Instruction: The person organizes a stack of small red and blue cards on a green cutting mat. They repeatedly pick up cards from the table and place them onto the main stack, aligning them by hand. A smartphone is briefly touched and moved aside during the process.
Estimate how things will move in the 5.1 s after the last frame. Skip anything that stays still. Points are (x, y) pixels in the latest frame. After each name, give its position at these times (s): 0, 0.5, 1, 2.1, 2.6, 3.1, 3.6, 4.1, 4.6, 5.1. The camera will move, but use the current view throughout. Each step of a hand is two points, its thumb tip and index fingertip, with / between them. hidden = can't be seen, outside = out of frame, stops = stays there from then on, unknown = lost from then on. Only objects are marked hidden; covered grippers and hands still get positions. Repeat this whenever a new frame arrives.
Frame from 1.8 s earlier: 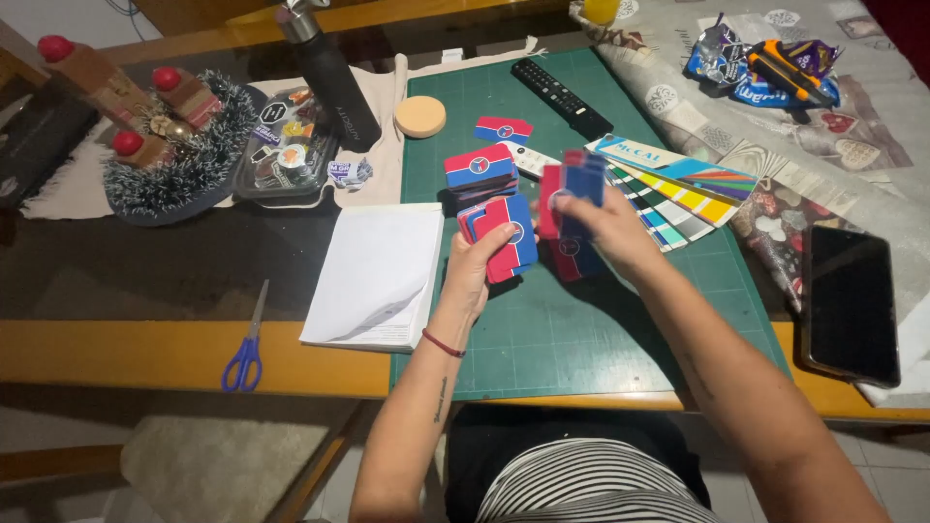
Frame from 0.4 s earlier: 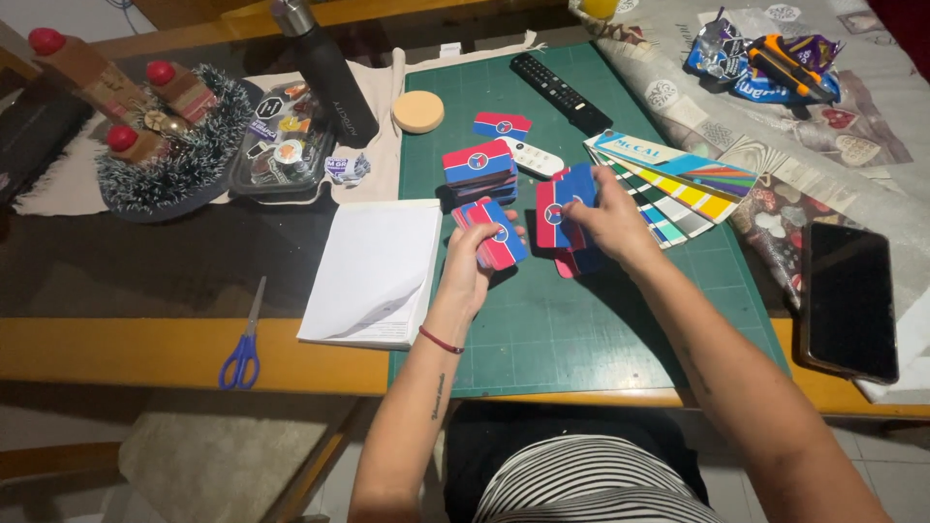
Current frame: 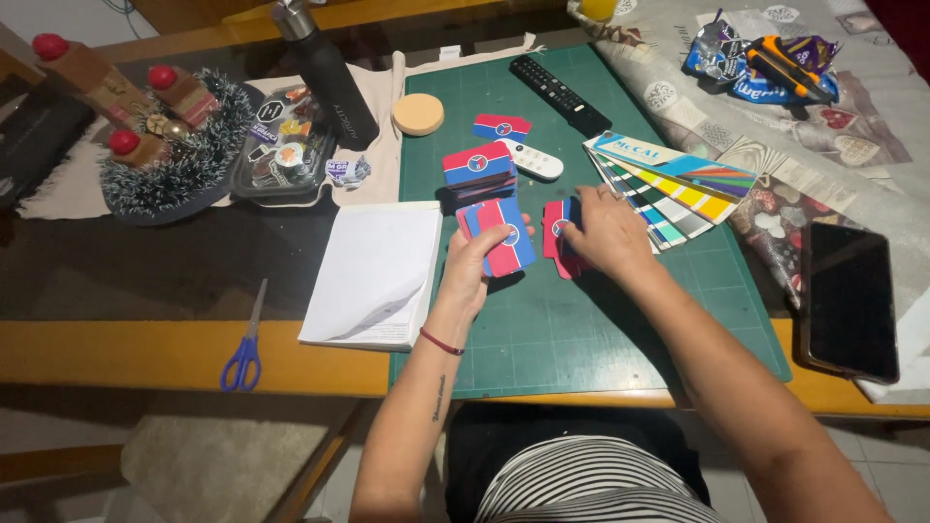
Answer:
left hand: (514, 226)/(507, 205) (526, 233)/(520, 223) (524, 225)/(515, 211) (529, 237)/(519, 221) (506, 212)/(502, 211) (526, 216)/(525, 224) (526, 228)/(518, 221) (516, 221)/(503, 214) (523, 226)/(517, 224) (529, 231)/(518, 220)
right hand: (566, 226)/(579, 194) (512, 254)/(509, 215) (543, 203)/(544, 202) (524, 228)/(549, 234) (549, 222)/(554, 202) (513, 250)/(528, 200) (529, 237)/(542, 209) (565, 234)/(571, 204) (518, 257)/(533, 217) (531, 231)/(538, 207)

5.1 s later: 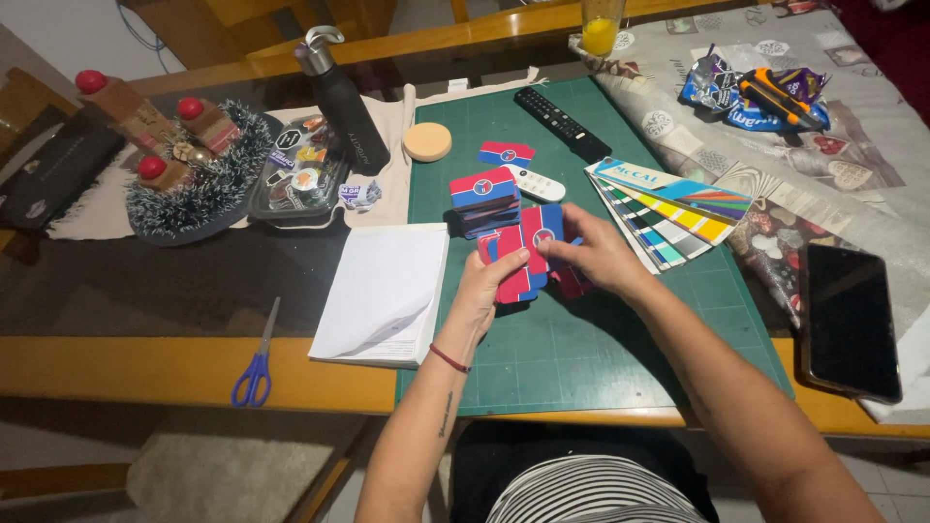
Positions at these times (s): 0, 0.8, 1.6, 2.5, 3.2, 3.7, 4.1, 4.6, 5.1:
left hand: (533, 250)/(521, 241) (532, 252)/(520, 241) (522, 243)/(510, 235) (529, 246)/(516, 239) (528, 245)/(515, 243) (524, 242)/(516, 239) (495, 226)/(516, 233) (529, 237)/(527, 241) (536, 252)/(530, 251)
right hand: (534, 251)/(540, 228) (531, 244)/(543, 242) (568, 243)/(570, 226) (550, 225)/(537, 219) (544, 225)/(549, 217) (551, 224)/(543, 214) (568, 240)/(578, 218) (520, 274)/(536, 225) (528, 270)/(534, 238)

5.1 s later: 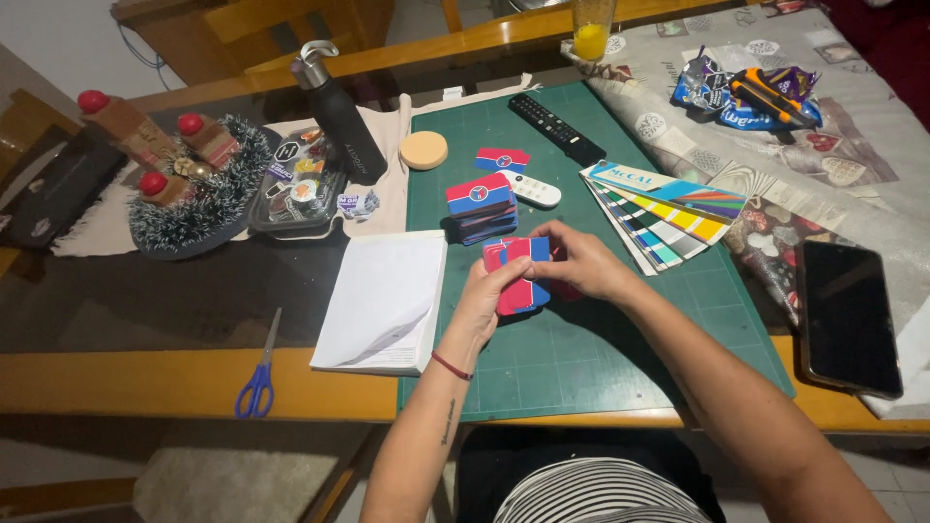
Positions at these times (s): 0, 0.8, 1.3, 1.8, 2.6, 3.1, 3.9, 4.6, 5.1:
stack of red and blue cards: (517, 276) (501, 270) (509, 273) (499, 269) (504, 274) (513, 277) (499, 268) (511, 277) (504, 276)
left hand: (532, 257)/(526, 256) (521, 244)/(509, 240) (524, 255)/(520, 257) (521, 245)/(514, 242) (525, 247)/(519, 246) (535, 257)/(528, 258) (521, 245)/(512, 239) (530, 254)/(522, 251) (525, 252)/(517, 248)
right hand: (525, 275)/(530, 243) (558, 253)/(566, 222) (518, 276)/(530, 240) (543, 245)/(539, 210) (520, 267)/(527, 234) (524, 278)/(524, 242) (551, 240)/(557, 234) (522, 260)/(538, 255) (525, 254)/(534, 251)

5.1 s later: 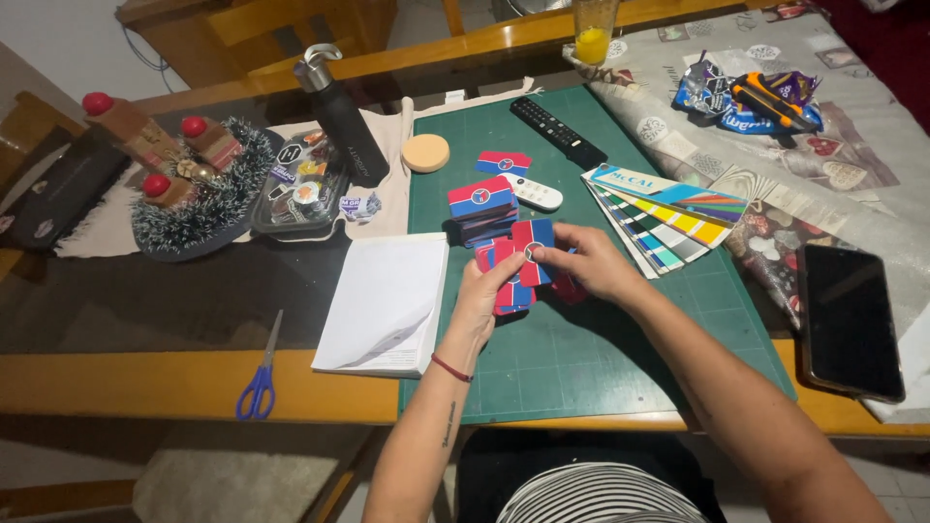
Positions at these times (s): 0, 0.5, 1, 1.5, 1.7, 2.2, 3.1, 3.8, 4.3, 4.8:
black smartphone: (850, 323) (850, 323) (850, 323) (850, 323) (850, 323) (850, 323) (850, 323) (844, 300) (853, 229) (863, 237)
right hand: (526, 256)/(536, 253) (562, 239)/(564, 231) (526, 264)/(535, 241) (524, 275)/(534, 239) (536, 250)/(546, 230) (568, 257)/(575, 223) (782, 305)/(845, 256) (801, 309)/(900, 247) (784, 225)/(859, 173) (535, 257)/(541, 252)

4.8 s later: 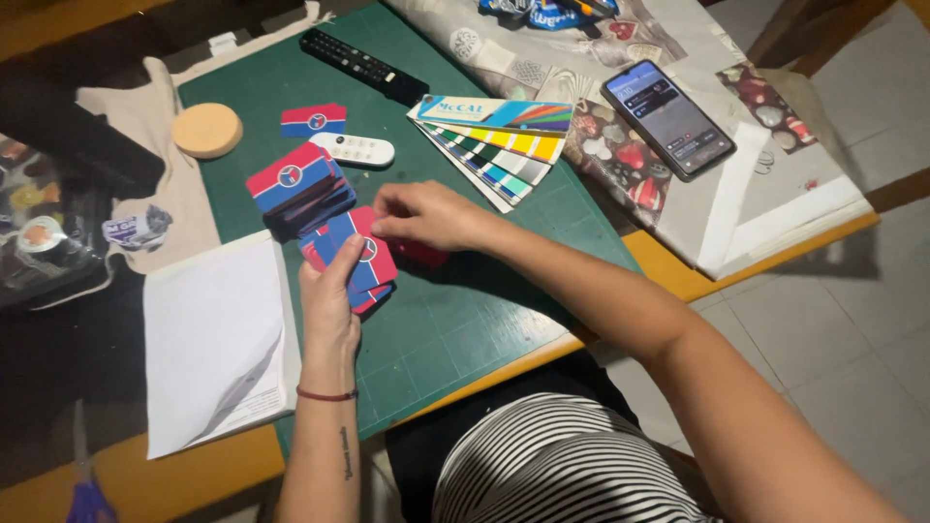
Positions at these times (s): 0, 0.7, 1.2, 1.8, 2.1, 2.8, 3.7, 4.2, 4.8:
loose pile of red and blue cards: (421, 248) (421, 248) (421, 248) (407, 230) stops
red and blue card: (363, 247) (381, 225) (413, 213) hidden hidden hidden hidden hidden hidden
red and blue card: hidden hidden (355, 265) (356, 267) (356, 267) (362, 263) (370, 246) (378, 206) (415, 208)
left hand: (363, 232)/(350, 227) (369, 235)/(355, 228) (329, 225)/(356, 225) (347, 236)/(359, 232) (348, 237)/(358, 229) (355, 236)/(352, 226) (364, 231)/(355, 227) (361, 232)/(345, 226) (339, 225)/(320, 229)
right hand: (371, 232)/(379, 222) (379, 214)/(384, 222) (409, 202)/(413, 184) (391, 218)/(399, 186) (411, 274)/(384, 200) (603, 503)/(601, 480) (368, 259)/(369, 205) (376, 199)/(383, 212) (410, 199)/(398, 168)

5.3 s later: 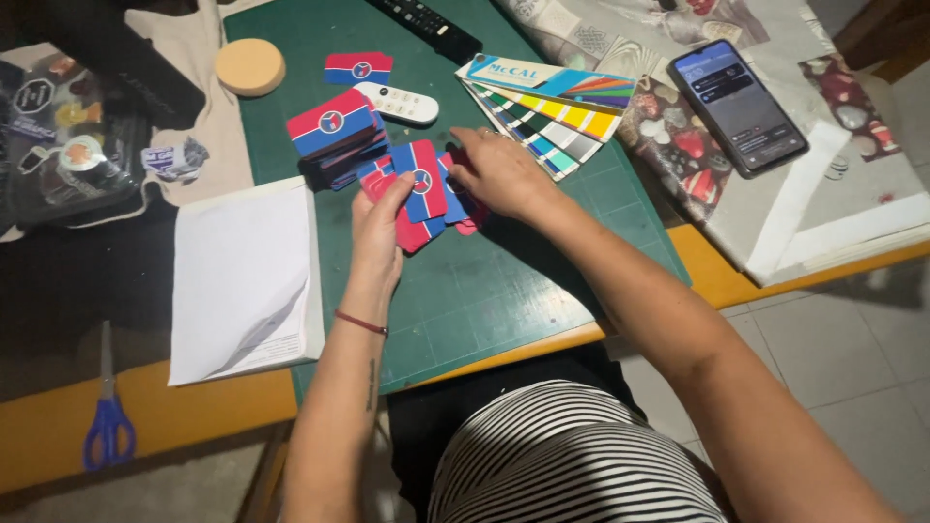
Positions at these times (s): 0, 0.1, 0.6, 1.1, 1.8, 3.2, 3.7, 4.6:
stack of red and blue cards: (408, 195) (406, 193) (395, 213) (379, 216) (401, 225) (390, 205) (377, 204) (388, 213)
left hand: (417, 170)/(406, 168) (414, 167)/(403, 166) (412, 187)/(396, 180) (359, 172)/(378, 168) (412, 196)/(412, 182) (406, 187)/(396, 177) (396, 184)/(390, 176) (405, 187)/(393, 177)
right hand: (451, 168)/(452, 132) (457, 163)/(462, 121) (422, 191)/(438, 175) (459, 168)/(465, 144) (413, 268)/(370, 168) (415, 168)/(430, 156) (425, 162)/(425, 144) (414, 179)/(434, 189)

